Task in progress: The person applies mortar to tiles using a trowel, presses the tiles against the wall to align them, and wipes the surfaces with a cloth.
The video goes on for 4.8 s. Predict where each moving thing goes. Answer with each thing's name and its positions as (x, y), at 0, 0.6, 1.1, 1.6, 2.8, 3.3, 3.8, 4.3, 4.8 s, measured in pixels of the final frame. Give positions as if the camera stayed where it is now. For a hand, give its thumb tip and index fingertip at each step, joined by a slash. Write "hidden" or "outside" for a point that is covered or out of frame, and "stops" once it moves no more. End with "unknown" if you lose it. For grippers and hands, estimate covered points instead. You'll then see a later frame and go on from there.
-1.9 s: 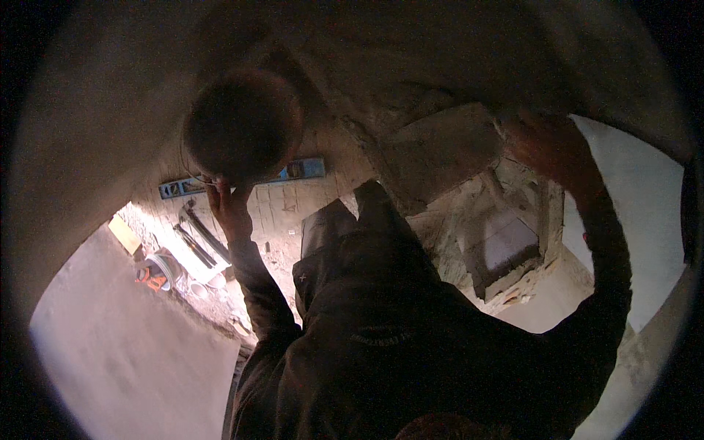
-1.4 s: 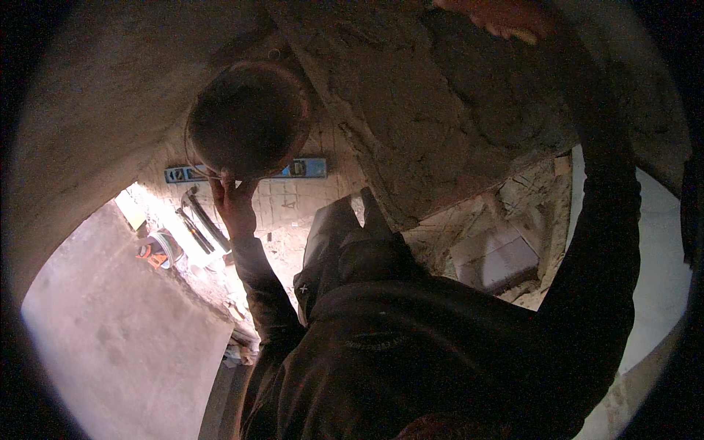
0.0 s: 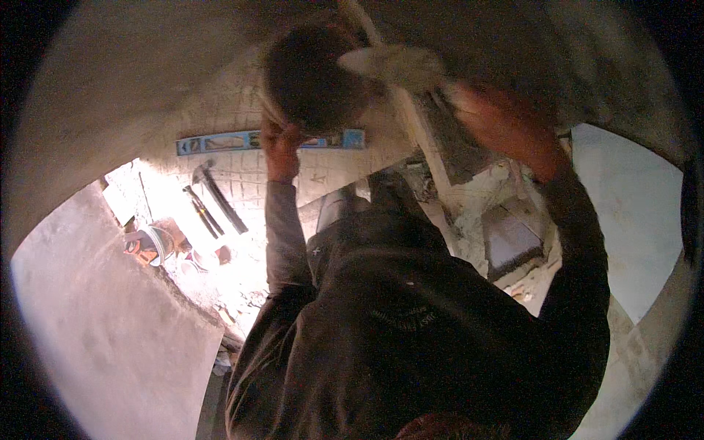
round mortar bucket: (317, 79) (314, 82) (283, 88) (266, 94) outside outside (522, 0) (522, 48) (389, 5)
wooden-handled steel trowel: (424, 75) (340, 116) (490, 54) (512, 45) (455, 39) (523, 20) (554, 19) (507, 83) (543, 141)
left hand: (293, 123)/(279, 102) (295, 148)/(273, 116) (275, 150)/(258, 125) (259, 155)/(230, 133) (373, 68)/(356, 20) (413, 66)/(405, 9) (463, 76)/outside (452, 105)/(464, 49) (330, 92)/(307, 39)
right hand: (466, 111)/(457, 85) (352, 140)/(350, 117) (482, 115)/(491, 86) (527, 69)/(531, 59) (489, 76)/(485, 48) (535, 59)/(533, 35) (564, 60)/(569, 42) (507, 116)/(487, 107) (547, 187)/(554, 169)

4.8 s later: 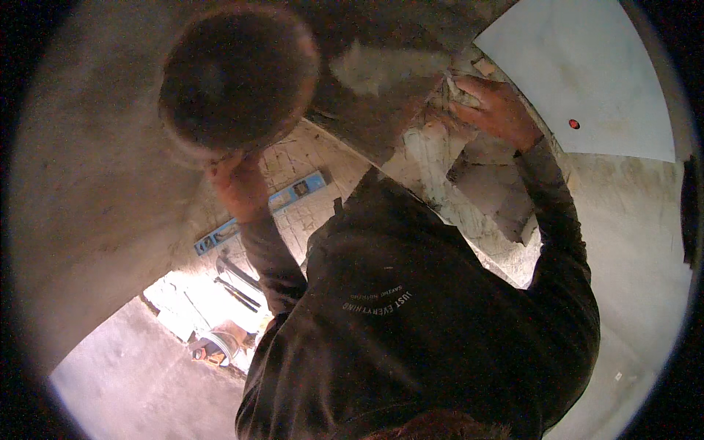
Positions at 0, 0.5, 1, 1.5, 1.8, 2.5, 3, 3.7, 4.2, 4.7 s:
round mortar bucket: (239, 84) (214, 194) (232, 189) (241, 187) (240, 182) (233, 115) (226, 33) outside outside outside
wooden-handled steel trowel: (416, 75) (435, 91) (421, 132) (446, 136) (400, 172) (395, 27) (256, 7) outside outside outside
left hand: (238, 155)/(211, 133) (240, 233)/(225, 225) (256, 227)/(225, 222) (256, 226)/(241, 217) (257, 225)/(239, 218) (246, 190)/(233, 180) (222, 116)/(195, 91) (223, 51)/(205, 27) (241, 43)/(215, 15) (237, 35)/(211, 8)
right hand: (452, 106)/(448, 87) (462, 118)/(463, 113) (449, 141)/(449, 138) (445, 177)/(451, 161) (408, 210)/(410, 206) (417, 76)/(422, 59) (273, 24)/(281, 4) outside outside outside

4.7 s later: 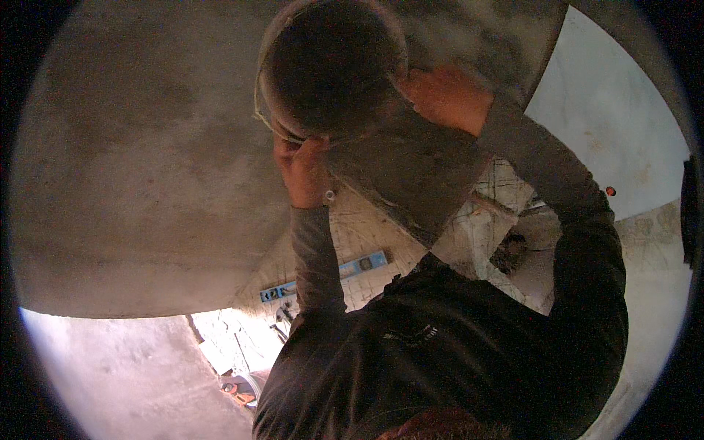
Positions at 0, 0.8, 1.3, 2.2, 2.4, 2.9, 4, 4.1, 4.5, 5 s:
round mortar bucket: (332, 70) (326, 79) (354, 104) (274, 237) (288, 246) (306, 251) (309, 246) (310, 247) (309, 239) (312, 240)
wooden-handled steel trowel: (387, 79) (373, 97) (380, 137) (472, 97) (472, 79) (457, 117) (420, 106) (395, 129) (387, 122) (434, 97)
left hand: (317, 137)/(298, 111) (321, 141)/(304, 115) (343, 165)/(332, 134) (281, 275)/(259, 269) (293, 274)/(273, 273) (312, 287)/(297, 279) (320, 273)/(308, 270) (319, 272)/(307, 270) (313, 266)/(300, 265) (319, 268)/(301, 264)
right hand: (410, 79)/(400, 61) (395, 108)/(385, 84) (384, 141)/(393, 146) (475, 120)/(476, 106) (480, 103)/(483, 101) (454, 110)/(464, 122) (417, 105)/(429, 111) (395, 126)/(406, 130) (404, 129)/(403, 117) (436, 105)/(443, 99)

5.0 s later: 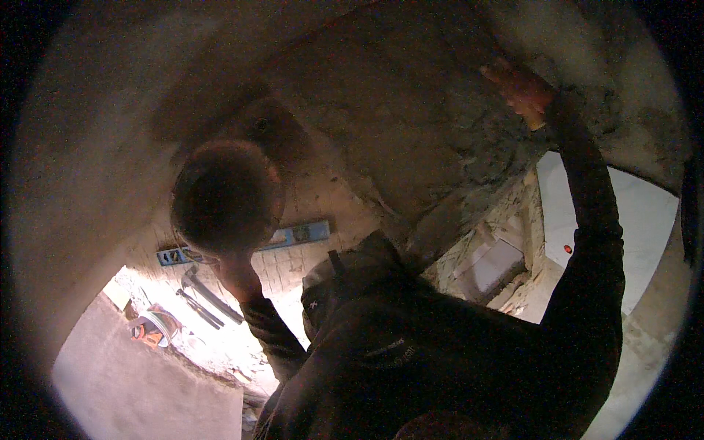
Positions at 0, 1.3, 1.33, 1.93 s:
round mortar bucket: (227, 199) (212, 209) (215, 197) (259, 244)
wooden-handled steel trowel: (479, 64) (517, 158) (486, 169) (606, 144)
left hand: (240, 246)/(213, 237) (223, 275)/(192, 258) (224, 275)/(191, 256) (271, 311)/(226, 299)
right hand: (481, 80)/(484, 71) (519, 213)/(513, 196) (504, 228)/(493, 209) (583, 167)/(595, 155)

